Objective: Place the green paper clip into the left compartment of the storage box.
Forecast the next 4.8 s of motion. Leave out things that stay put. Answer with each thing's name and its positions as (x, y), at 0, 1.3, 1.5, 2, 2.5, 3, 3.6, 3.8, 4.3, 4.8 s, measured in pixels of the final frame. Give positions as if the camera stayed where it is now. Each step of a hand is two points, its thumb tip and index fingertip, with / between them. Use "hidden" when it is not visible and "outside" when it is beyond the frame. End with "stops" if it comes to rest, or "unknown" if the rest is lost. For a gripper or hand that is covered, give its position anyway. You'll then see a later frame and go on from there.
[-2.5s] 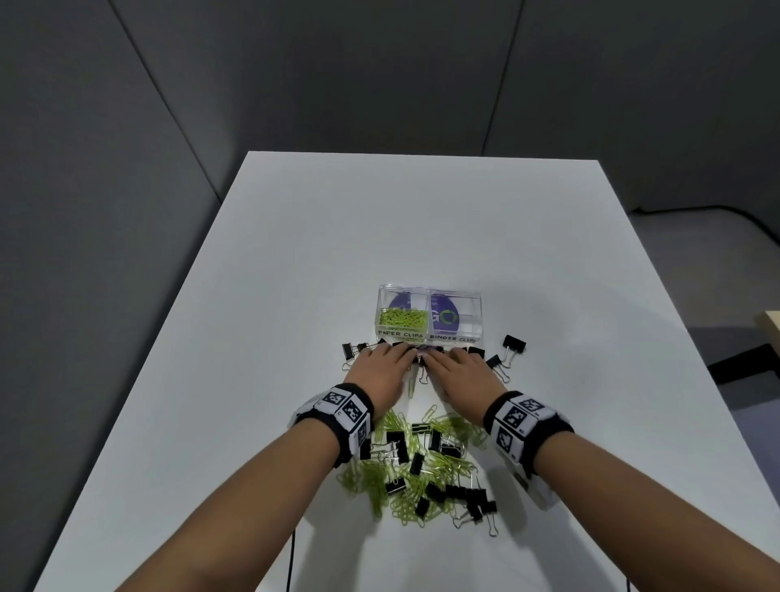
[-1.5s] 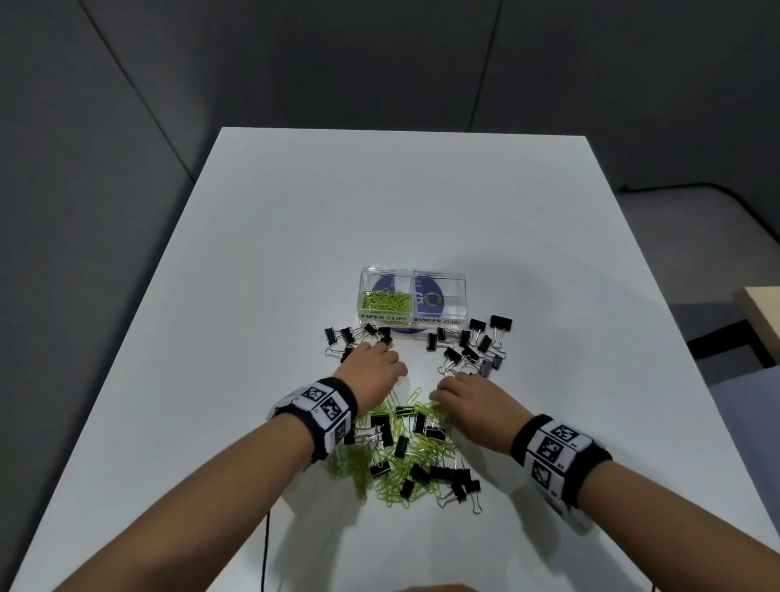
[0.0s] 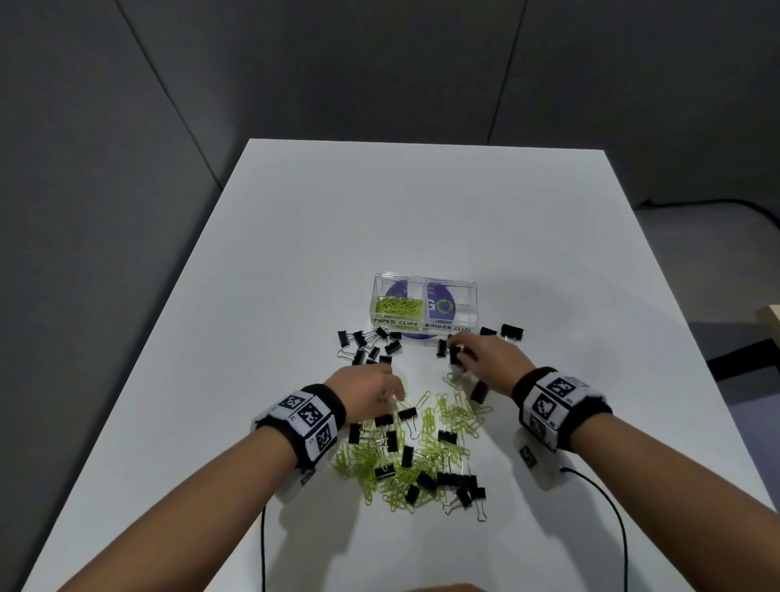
black binder clip: hidden hidden hidden hidden hidden (347, 435) (348, 425) (351, 428) (350, 407) (350, 407)
left hand: (396, 403)/(403, 396) (364, 430)/(398, 411) (365, 437)/(392, 410) (376, 415)/(384, 404) (385, 422)/(390, 406) (379, 418)/(380, 403) (358, 431)/(352, 416) (357, 441)/(360, 413) (363, 382)/(346, 390) (375, 342)/(364, 340)
right hand: (458, 350)/(448, 342) (472, 519)/(441, 473) (469, 511)/(446, 469) (467, 462)/(457, 448) (480, 460)/(476, 459) (464, 473)/(467, 462) (442, 415)/(474, 436) (433, 430)/(466, 442) (449, 425)/(458, 423) (434, 336)/(441, 346)

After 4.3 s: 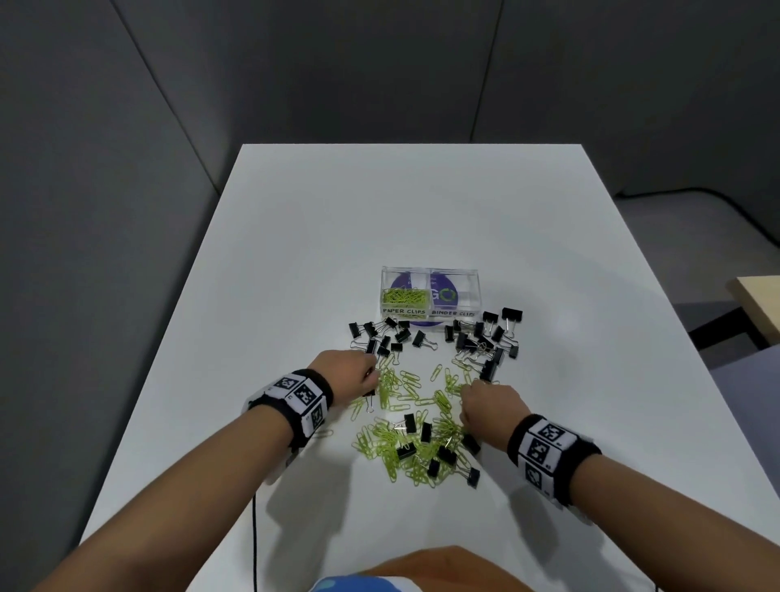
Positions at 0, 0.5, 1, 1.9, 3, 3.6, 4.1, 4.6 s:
black binder clip: (427, 432) (427, 432) (427, 432) (436, 367) hidden hidden hidden hidden
black binder clip: (369, 392) (369, 392) (367, 393) (367, 336) hidden hidden hidden hidden
black binder clip: (473, 477) (473, 477) (473, 477) (473, 477) (459, 432) (452, 431) (453, 427) (477, 403)
left hand: (381, 367)/(364, 376) (388, 330)/(376, 329) (363, 386)/(383, 379) (372, 337)/(369, 325) (373, 420)/(377, 412) (408, 451)/(419, 436) (406, 444)/(414, 433) (394, 409)/(411, 402)
right hand: (463, 402)/(470, 400) (443, 320)/(449, 330) (447, 431)/(428, 418) (438, 373)/(431, 355) (457, 451)/(455, 440) (454, 444)/(444, 411) (455, 425)/(454, 424) (481, 409)/(475, 415)

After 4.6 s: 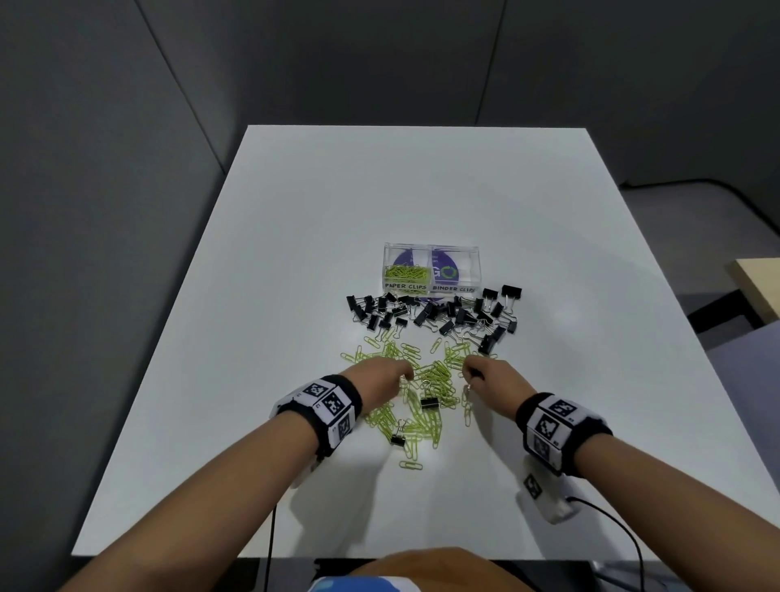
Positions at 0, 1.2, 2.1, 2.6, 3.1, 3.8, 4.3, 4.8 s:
bunch of green paper clips: (422, 388) (422, 388) (422, 388) (422, 388) (418, 388) (421, 397) (413, 402) (410, 400)
black binder clip: (397, 439) hidden (373, 271) hidden hidden hidden hidden hidden
black binder clip: (429, 403) (425, 386) (423, 287) hidden hidden hidden hidden hidden
left hand: (395, 377)/(411, 371) (399, 421)/(381, 420) (383, 279)/(371, 283) (385, 304)/(389, 306) (377, 395)/(395, 379) (385, 387)/(389, 351) (394, 388)/(395, 348) (393, 405)/(397, 366)
right hand: (478, 378)/(472, 383) (419, 391)/(436, 395) (427, 301)/(419, 300) (436, 335)/(419, 313) (463, 390)/(449, 369) (489, 406)/(474, 377) (444, 385)/(433, 354) (426, 409)/(424, 364)

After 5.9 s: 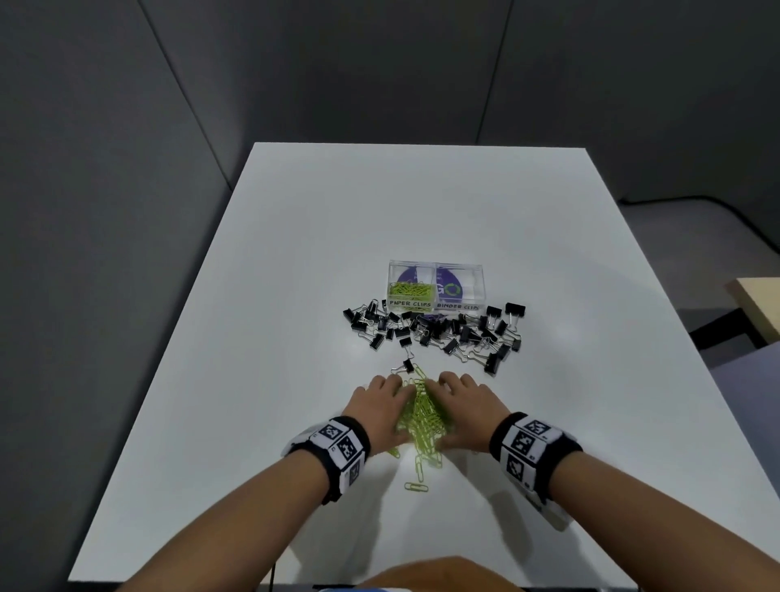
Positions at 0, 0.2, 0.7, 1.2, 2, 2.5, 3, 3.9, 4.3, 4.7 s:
left hand: (414, 432)/(414, 380) (425, 429)/(424, 374) (419, 420)/(425, 382) (410, 394)/(418, 385) (402, 380)/(411, 382) (391, 291)/(405, 286) (391, 260)/(400, 258) (404, 373)/(424, 366) (395, 362)/(403, 345) (383, 417)/(389, 381)
right hand: (433, 444)/(425, 378) (429, 431)/(427, 385) (433, 427)/(437, 392) (438, 402)/(436, 392) (446, 376)/(439, 374) (433, 270)/(430, 273) (411, 272)/(406, 279) (479, 389)/(476, 391) (475, 419)/(468, 405) (429, 467)/(424, 404)

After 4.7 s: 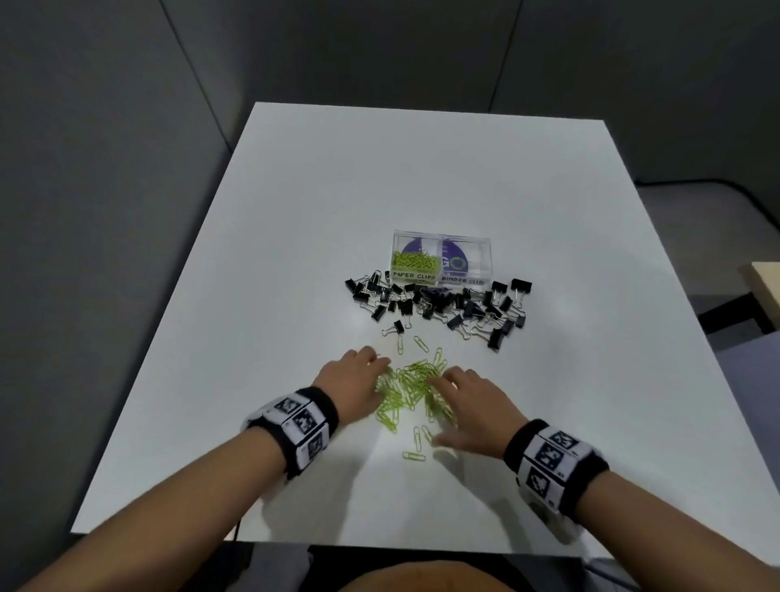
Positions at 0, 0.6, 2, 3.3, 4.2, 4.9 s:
left hand: (382, 389)/(390, 353) (408, 376)/(407, 337) (404, 369)/(412, 359) (403, 218)/(408, 219) (395, 340)/(427, 328) (379, 436)/(392, 405)
right hand: (428, 439)/(424, 378) (422, 389)/(426, 341) (435, 374)/(428, 365) (417, 243)/(416, 242) (475, 407)/(443, 366) (451, 399)/(441, 386)

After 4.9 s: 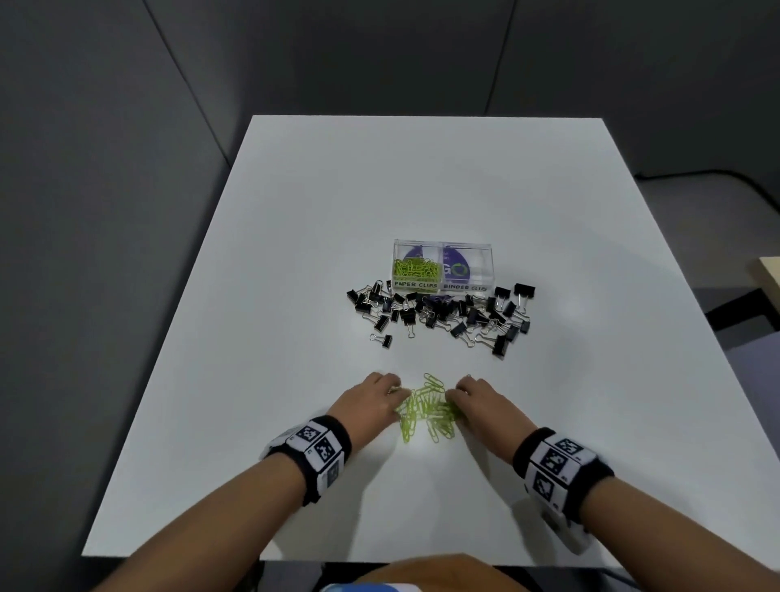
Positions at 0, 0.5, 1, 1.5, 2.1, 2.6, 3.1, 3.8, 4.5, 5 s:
bunch of green paper clips: (427, 408) (435, 409) (428, 404) (428, 405) (426, 390) (429, 384) (442, 368) (427, 311) (413, 258) (434, 275)
left hand: (385, 450)/(398, 417) (416, 426)/(411, 379) (370, 411)/(369, 393) (419, 431)/(411, 369) (414, 394)/(420, 370) (409, 377)/(418, 370) (416, 367)/(417, 370) (422, 346)/(404, 364) (410, 227)/(397, 243) (436, 266)/(434, 261)
right hand: (456, 410)/(446, 397) (474, 421)/(465, 398) (488, 402)/(486, 399) (427, 446)/(441, 373) (440, 391)/(436, 380) (442, 383)/(437, 385) (464, 374)/(461, 372) (442, 347)/(461, 363) (415, 247)/(413, 247) (460, 328)/(454, 328)

